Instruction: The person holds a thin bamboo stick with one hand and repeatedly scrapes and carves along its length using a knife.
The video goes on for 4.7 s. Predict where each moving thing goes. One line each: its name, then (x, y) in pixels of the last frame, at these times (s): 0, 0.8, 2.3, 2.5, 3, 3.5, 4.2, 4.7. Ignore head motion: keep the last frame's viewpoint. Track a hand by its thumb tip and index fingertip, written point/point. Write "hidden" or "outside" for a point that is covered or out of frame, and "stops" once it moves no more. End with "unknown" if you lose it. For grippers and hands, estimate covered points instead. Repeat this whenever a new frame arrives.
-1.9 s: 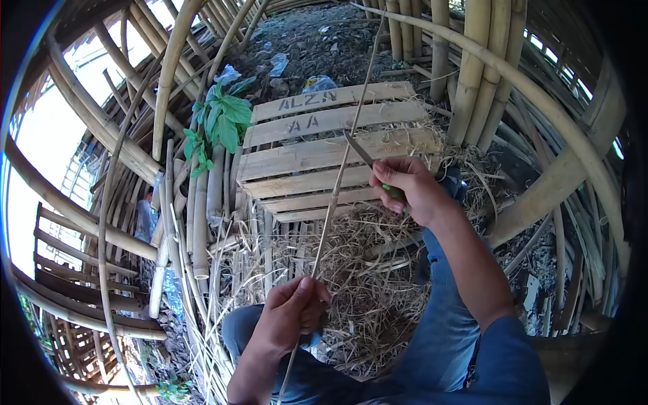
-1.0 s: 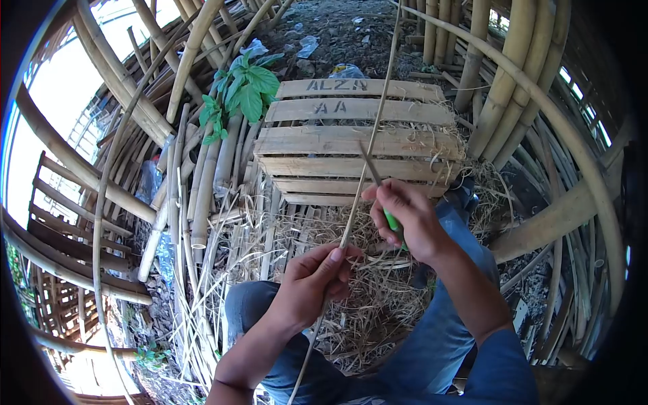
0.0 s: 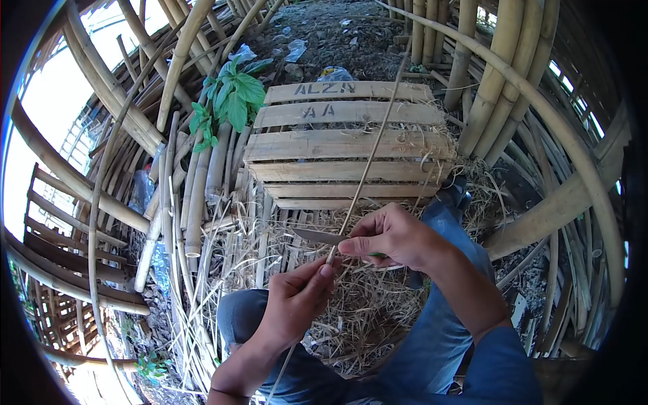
thin bamboo stick: (346, 221) (344, 222) (354, 222) (351, 222) (364, 221) (371, 222) (346, 232) (315, 229)
green-handled knife: (345, 242) (356, 220) (373, 219) (385, 193) (412, 161) (421, 159) (449, 145) (405, 155)
left hand: (328, 268)/(339, 259) (319, 275)/(336, 273) (316, 297)/(324, 289) (314, 294)/(322, 291) (317, 306)/(325, 300) (313, 317)/(320, 310) (274, 345)/(278, 339) (273, 336)/(285, 338)
right hand: (343, 248)/(348, 255) (353, 230)/(360, 240) (371, 225)/(378, 230) (380, 205)/(388, 210) (412, 169)/(416, 177) (420, 168)/(423, 175) (433, 150)/(435, 158) (407, 156)/(407, 176)

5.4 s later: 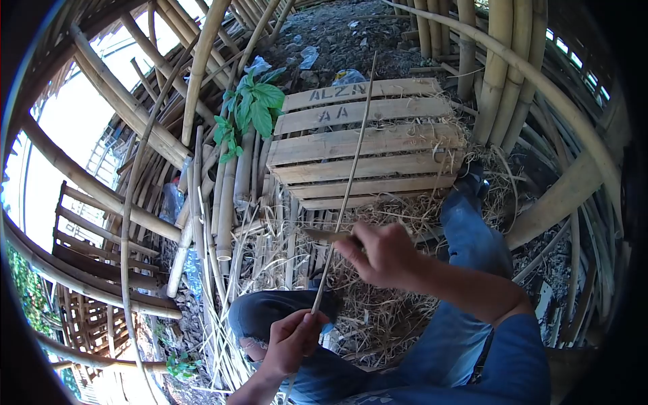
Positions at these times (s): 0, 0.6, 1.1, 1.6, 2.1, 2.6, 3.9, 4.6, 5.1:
thin bamboo stick: (339, 223) (349, 227) (358, 221) (333, 223) (337, 219) (333, 215) (356, 223) (368, 220) (365, 226)
green-handled knife: (349, 238) (379, 181) (387, 181) (329, 289) (352, 237) (350, 239) (385, 173) (414, 141) (408, 153)
left hand: (311, 314)/(326, 320) (309, 326)/(325, 331) (309, 334)/(320, 341) (310, 310)/(326, 310) (311, 313)/(333, 320) (306, 316)/(325, 330) (313, 329)/(333, 346) (313, 330)/(329, 345) (314, 336)/(325, 351)
right hand: (340, 246)/(361, 246) (370, 191)/(390, 197) (382, 182)/(400, 191) (324, 300)/(347, 287) (342, 251)/(363, 252) (339, 259)/(360, 255) (380, 176)/(392, 192) (411, 143)/(419, 161) (406, 152)/(416, 166)

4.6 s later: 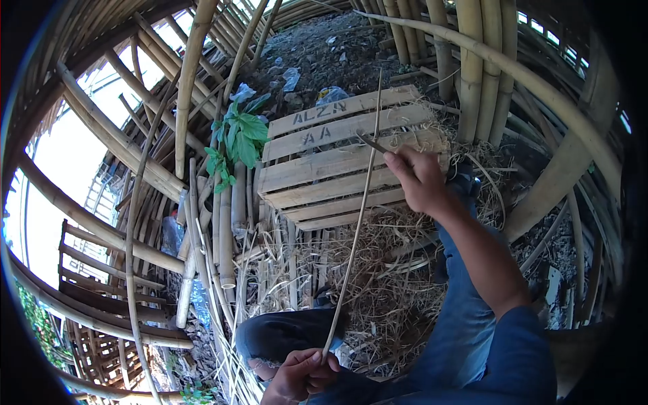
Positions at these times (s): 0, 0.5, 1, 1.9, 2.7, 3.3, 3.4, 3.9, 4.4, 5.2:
thin bamboo stick: (356, 237) (354, 243) (370, 249) (344, 262) (340, 264) (338, 267) (338, 265) (340, 269) (342, 268) (344, 274)
green-handled knife: (390, 155) (387, 167) (434, 133) (354, 214) (355, 213) (350, 229) (352, 224) (362, 200) (351, 237) (373, 185)
left hand: (314, 346)/(331, 360) (316, 352)/(329, 366) (321, 357)/(334, 370) (345, 249)/(364, 256) (343, 267)/(358, 279) (342, 264)/(355, 269) (342, 264)/(356, 270) (344, 272)/(358, 277) (346, 273)/(359, 280) (351, 282)/(360, 287)
right hand: (386, 157)/(398, 172) (384, 166)/(397, 178) (433, 111)/(424, 134) (355, 214)/(361, 224) (350, 218)/(368, 223) (346, 234)/(367, 236) (349, 228)/(372, 232) (356, 203)/(371, 211) (348, 232)/(367, 233) (369, 186)/(385, 199)

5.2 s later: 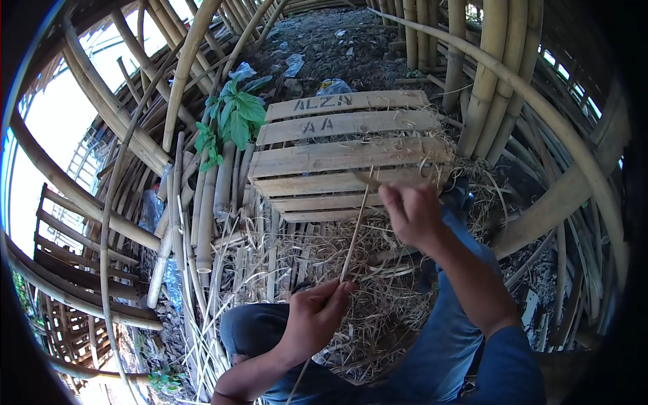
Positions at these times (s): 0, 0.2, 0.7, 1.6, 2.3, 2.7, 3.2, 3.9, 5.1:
thin bamboo stick: (342, 278) (338, 277) (332, 274) (327, 270) (328, 275) (331, 275) (328, 277) (339, 279) (337, 281)
green-handled knife: (383, 187) (371, 204) (353, 238) (367, 206) (378, 197) (364, 221) (378, 192) (418, 169) (358, 227)
left hand: (349, 288)/(357, 294) (346, 284)/(350, 289) (340, 282)/(343, 282) (331, 277)/(331, 276) (333, 285)/(338, 285) (338, 283)/(346, 283) (334, 283)/(342, 286) (338, 291)/(349, 295) (340, 287)/(353, 294)
right hand: (380, 188)/(392, 204) (371, 208)/(383, 220) (354, 233)/(372, 243) (366, 209)/(383, 220) (375, 198)/(388, 218) (362, 226)/(374, 237) (377, 193)/(387, 216) (406, 160)/(415, 191) (365, 216)/(374, 231)

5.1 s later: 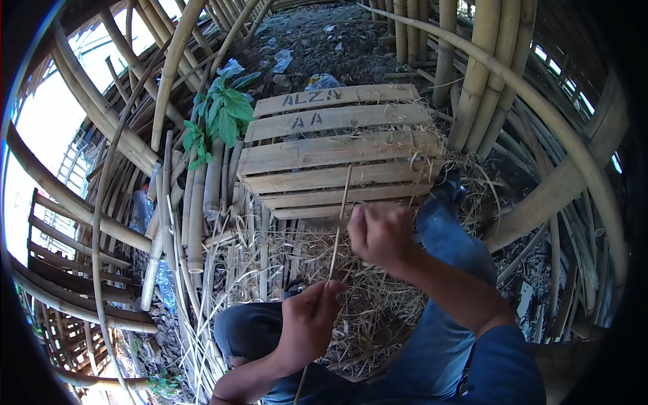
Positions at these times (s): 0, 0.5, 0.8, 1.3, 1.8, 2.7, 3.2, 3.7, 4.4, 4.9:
thin bamboo stick: (330, 278) (332, 282) (334, 280) (328, 272) (324, 272) (324, 278) (312, 275) (330, 278) (341, 282) (320, 273)
green-handled knife: (350, 223) (372, 182) (374, 175) (366, 211) (368, 193) (375, 186) (415, 178) (357, 219) (373, 199) (332, 251)
left hand: (333, 285)/(348, 292) (333, 291)/(345, 297) (334, 291)/(345, 296) (326, 273)/(346, 277) (325, 278)/(339, 280) (322, 283)/(339, 288) (309, 279)/(329, 282) (329, 285)/(345, 295) (334, 296)/(350, 303) (319, 275)/(335, 284)
right hand: (357, 212)/(367, 227) (376, 180)/(380, 198) (378, 173)/(382, 191) (370, 200)/(372, 220) (373, 180)/(379, 191) (381, 173)/(389, 188) (417, 165)/(411, 187) (360, 210)/(367, 223) (366, 183)/(376, 204) (331, 249)/(346, 240)

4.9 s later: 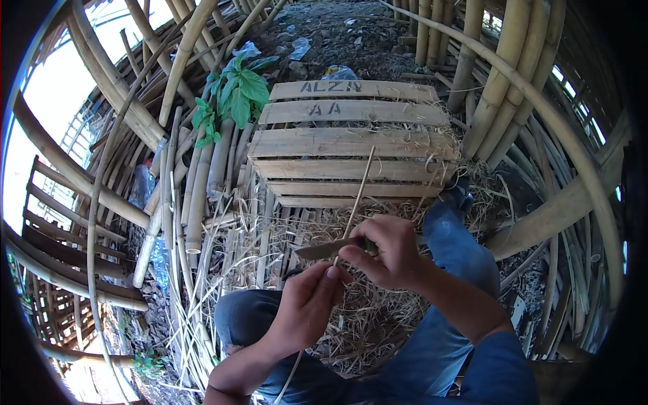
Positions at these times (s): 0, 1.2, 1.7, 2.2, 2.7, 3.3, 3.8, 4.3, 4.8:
thin bamboo stick: (334, 265) (343, 273) (341, 274) (342, 275) (344, 280) (343, 276) (344, 278) stops
green-handled knife: (350, 244) (352, 271) (363, 259) (365, 258) (387, 229) (358, 270) (356, 270) (364, 265) (369, 259)
left hand: (334, 268)/(349, 279) (337, 272)/(343, 298) (332, 274)/(339, 301) (334, 274)/(343, 302) (335, 278)/(346, 307) (336, 276)/(350, 301) (337, 278)/(353, 301) (339, 282)/(353, 305) (340, 284)/(354, 307)
right hand: (352, 242)/(364, 234) (354, 271)/(357, 282) (361, 261)/(366, 271) (367, 263)/(369, 273) (382, 232)/(384, 241) (363, 266)/(363, 270) (365, 273)/(367, 278) (365, 265)/(373, 273) (374, 261)/(377, 267)

